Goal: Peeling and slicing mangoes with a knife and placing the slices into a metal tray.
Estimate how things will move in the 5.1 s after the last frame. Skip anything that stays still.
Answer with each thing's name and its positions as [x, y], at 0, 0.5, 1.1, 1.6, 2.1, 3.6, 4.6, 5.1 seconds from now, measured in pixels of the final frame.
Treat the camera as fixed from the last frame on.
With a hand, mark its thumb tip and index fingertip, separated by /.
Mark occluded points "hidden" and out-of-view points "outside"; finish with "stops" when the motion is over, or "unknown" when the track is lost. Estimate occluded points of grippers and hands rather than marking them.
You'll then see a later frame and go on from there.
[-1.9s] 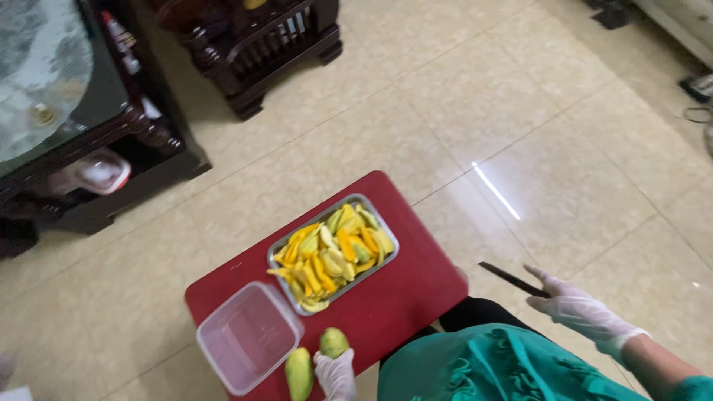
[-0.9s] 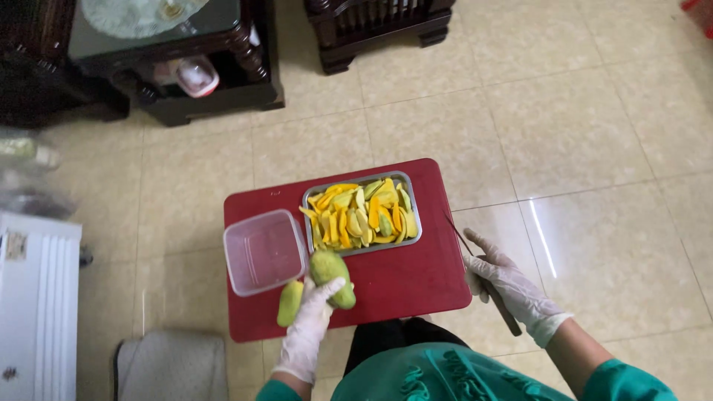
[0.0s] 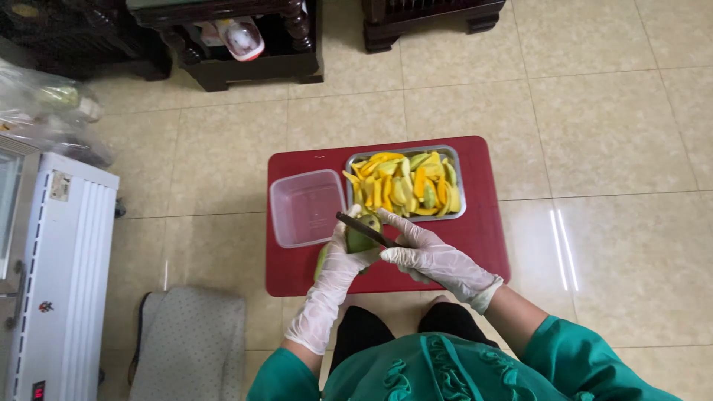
large green-skinned mango: [363, 233] [301, 219] [276, 212] [267, 208] [251, 189] [275, 198] [268, 204] [288, 221]
dark-bladed knife: [388, 242] [313, 228] [279, 208] [282, 214] [264, 202] [281, 203] [284, 204] [294, 200]
left hand: [351, 211]/[362, 216] [320, 234]/[296, 196] [301, 221]/[285, 189] [289, 227]/[277, 187] [253, 207]/[248, 176] [259, 173]/[278, 180] [265, 175]/[275, 181] [286, 199]/[291, 202]
right hand: [383, 256]/[379, 215] [298, 240]/[307, 197] [264, 211]/[270, 189] [266, 209]/[267, 192] [264, 221]/[258, 183] [271, 219]/[272, 185] [268, 211]/[274, 181] [283, 210]/[290, 182]

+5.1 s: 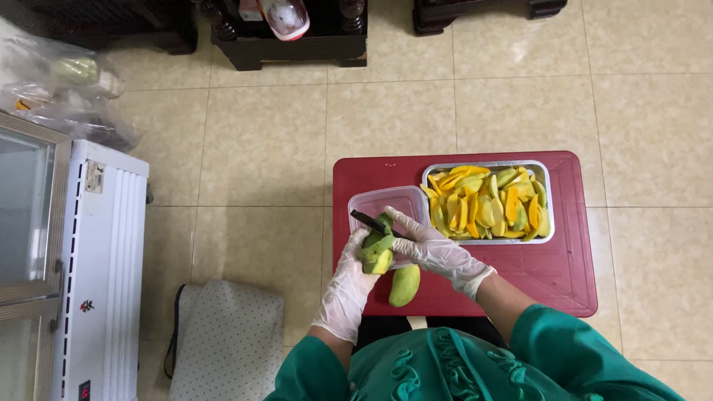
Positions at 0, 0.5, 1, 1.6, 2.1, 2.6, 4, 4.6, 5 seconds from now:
large green-skinned mango: [377, 248] [372, 256] [385, 260] [379, 237] [382, 222] [382, 222] [363, 233] [363, 231] [372, 241]
dark-bladed knife: [397, 234] [397, 236] [422, 261] [428, 266] [415, 256] [405, 241] [392, 233] [402, 239] [401, 226]
left hand: [373, 224]/[378, 227] [364, 228]/[381, 233] [384, 235]/[392, 246] [371, 213]/[390, 225] [371, 193]/[392, 207] [372, 202]/[391, 209] [358, 206]/[368, 202] [355, 207]/[360, 201] [365, 213]/[366, 213]
right hand: [388, 247]/[388, 211] [388, 231]/[388, 210] [405, 242]/[406, 247] [413, 268]/[409, 232] [409, 275]/[405, 227] [388, 253]/[390, 208] [371, 241]/[374, 192] [384, 257]/[386, 210] [376, 249]/[374, 201]

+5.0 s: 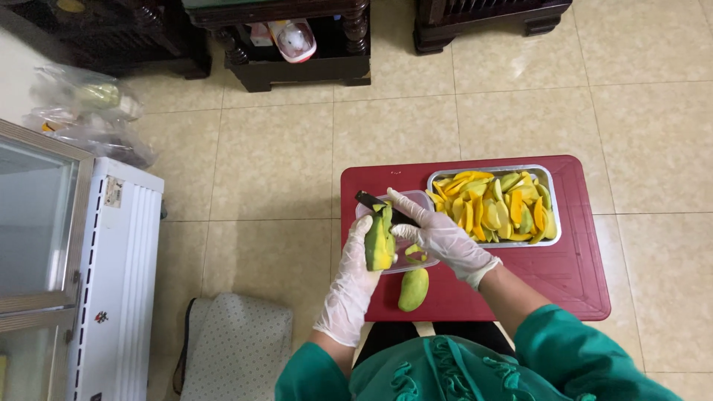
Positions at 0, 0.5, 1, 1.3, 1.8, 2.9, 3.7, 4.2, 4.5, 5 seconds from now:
large green-skinned mango: [379, 239] [377, 249] [380, 249] [382, 250] [377, 234] [382, 236] [384, 240] [381, 247] [381, 248] [394, 262]
dark-bladed knife: [405, 221] [437, 253] [415, 252] [427, 247] [405, 267] [403, 246] [408, 232] [402, 233] [407, 231] [430, 255]
left hand: [371, 213]/[372, 214] [367, 226]/[382, 237] [376, 226]/[379, 230] [376, 232]/[383, 239] [363, 216]/[385, 228] [370, 214]/[389, 221] [377, 220]/[384, 221] [372, 222]/[375, 224] [378, 220]/[381, 220] [389, 240]/[401, 251]
right hand: [382, 243]/[379, 199] [412, 228]/[410, 212] [397, 235]/[389, 223] [411, 223]/[403, 221] [389, 270]/[387, 234] [383, 258]/[385, 212] [388, 237]/[389, 200] [386, 242]/[383, 209] [388, 239]/[386, 204] [411, 230]/[409, 225]

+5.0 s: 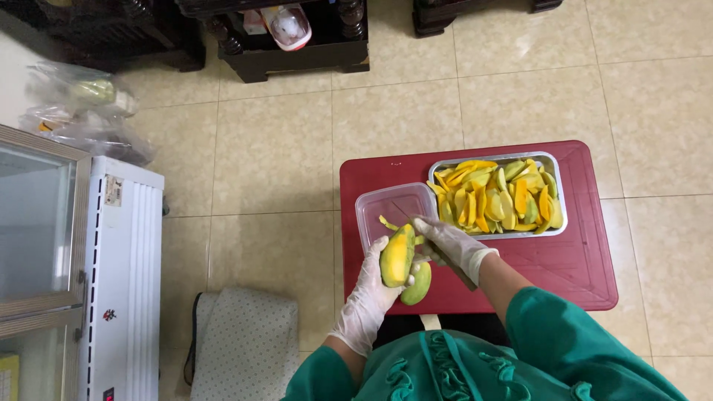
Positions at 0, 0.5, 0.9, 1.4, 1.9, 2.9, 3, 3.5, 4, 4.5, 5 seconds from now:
large green-skinned mango: [398, 256] [387, 238] [382, 225] [389, 227] [381, 225] [379, 223] [383, 225] [384, 229] [396, 260] [372, 246] [368, 230]
dark-bladed knife: [435, 247] [441, 247] [417, 259] [410, 242] [411, 237] [408, 217] [407, 215] [411, 212] [438, 248] [430, 258] [410, 263]
left hand: [393, 234]/[405, 244] [368, 218]/[395, 223] [372, 210]/[396, 214] [371, 202]/[396, 206] [362, 203]/[384, 204] [364, 202]/[369, 193] [368, 200]/[372, 194] [371, 201]/[387, 201] [389, 235]/[404, 247] [360, 228]/[382, 235] [356, 214]/[374, 217]
right hand: [415, 223]/[413, 217] [426, 222]/[416, 214] [399, 271]/[396, 231] [392, 254]/[392, 211] [397, 247]/[398, 202] [388, 231]/[388, 191] [386, 230]/[386, 191] [386, 221]/[387, 188] [407, 215]/[416, 242] [413, 252]/[416, 227] [396, 274]/[388, 230]

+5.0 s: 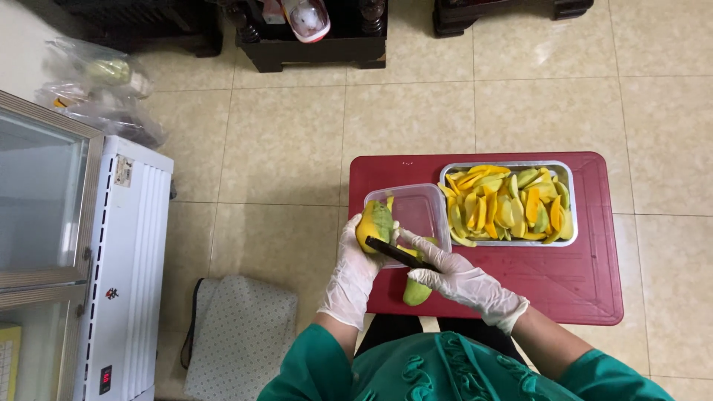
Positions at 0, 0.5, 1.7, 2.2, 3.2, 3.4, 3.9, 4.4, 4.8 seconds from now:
large green-skinned mango: [374, 227] [379, 224] [375, 219] [385, 226] [377, 219] [379, 220] [384, 219] [387, 226] [394, 243]
dark-bladed knife: [417, 263] [416, 253] [415, 237] [434, 221] [455, 268] [423, 239] [422, 234] [412, 219] [416, 214]
left hand: [363, 210]/[381, 215] [365, 210]/[384, 211] [362, 202]/[363, 191] [374, 205]/[377, 202] [363, 204]/[383, 206] [369, 200]/[373, 191] [374, 203]/[373, 191] [378, 204]/[375, 190] [386, 222]/[393, 218]
right hand: [401, 273]/[396, 228] [408, 268]/[404, 223] [402, 247]/[403, 205] [414, 217]/[415, 191] [427, 232]/[428, 218] [418, 237]/[419, 209] [404, 243]/[404, 203] [396, 226]/[397, 190] [403, 213]/[404, 192]

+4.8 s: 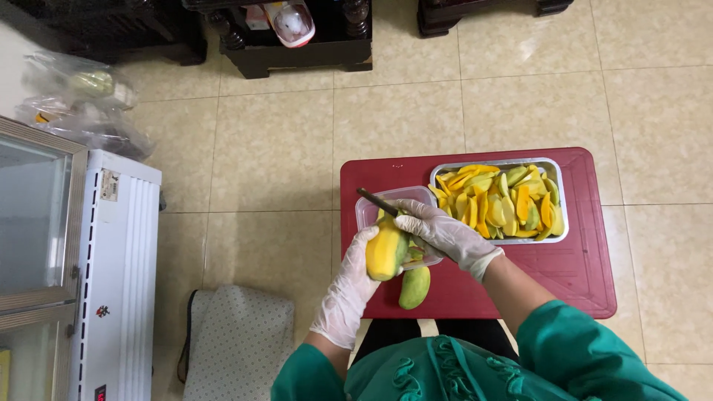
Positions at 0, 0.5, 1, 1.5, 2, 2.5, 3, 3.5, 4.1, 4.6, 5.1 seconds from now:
large green-skinned mango: [387, 248] [378, 239] [373, 222] [378, 230] [382, 231] [382, 234] [387, 241] [391, 265] [377, 243] [369, 227] [376, 224]
dark-bladed knife: [407, 219] [429, 245] [410, 255] [401, 238] [405, 233] [405, 228] [410, 221] [421, 236] [443, 257] [412, 264] [413, 252]
left hand: [378, 228]/[384, 223] [365, 221]/[383, 224] [360, 200]/[375, 205] [364, 208]/[378, 209] [365, 204]/[375, 200] [373, 215]/[375, 206] [380, 219]/[385, 216] [393, 244]/[404, 243] [365, 228]/[371, 220] [359, 207]/[376, 212] [364, 207]/[383, 212]
right hand: [394, 219]/[393, 197] [413, 234]/[403, 216] [399, 269]/[394, 225] [391, 251]/[391, 208] [393, 243]/[394, 203] [391, 238]/[391, 198] [388, 230]/[388, 199] [394, 223]/[388, 214] [415, 227]/[409, 233] [393, 275]/[391, 229] [402, 267]/[401, 222]

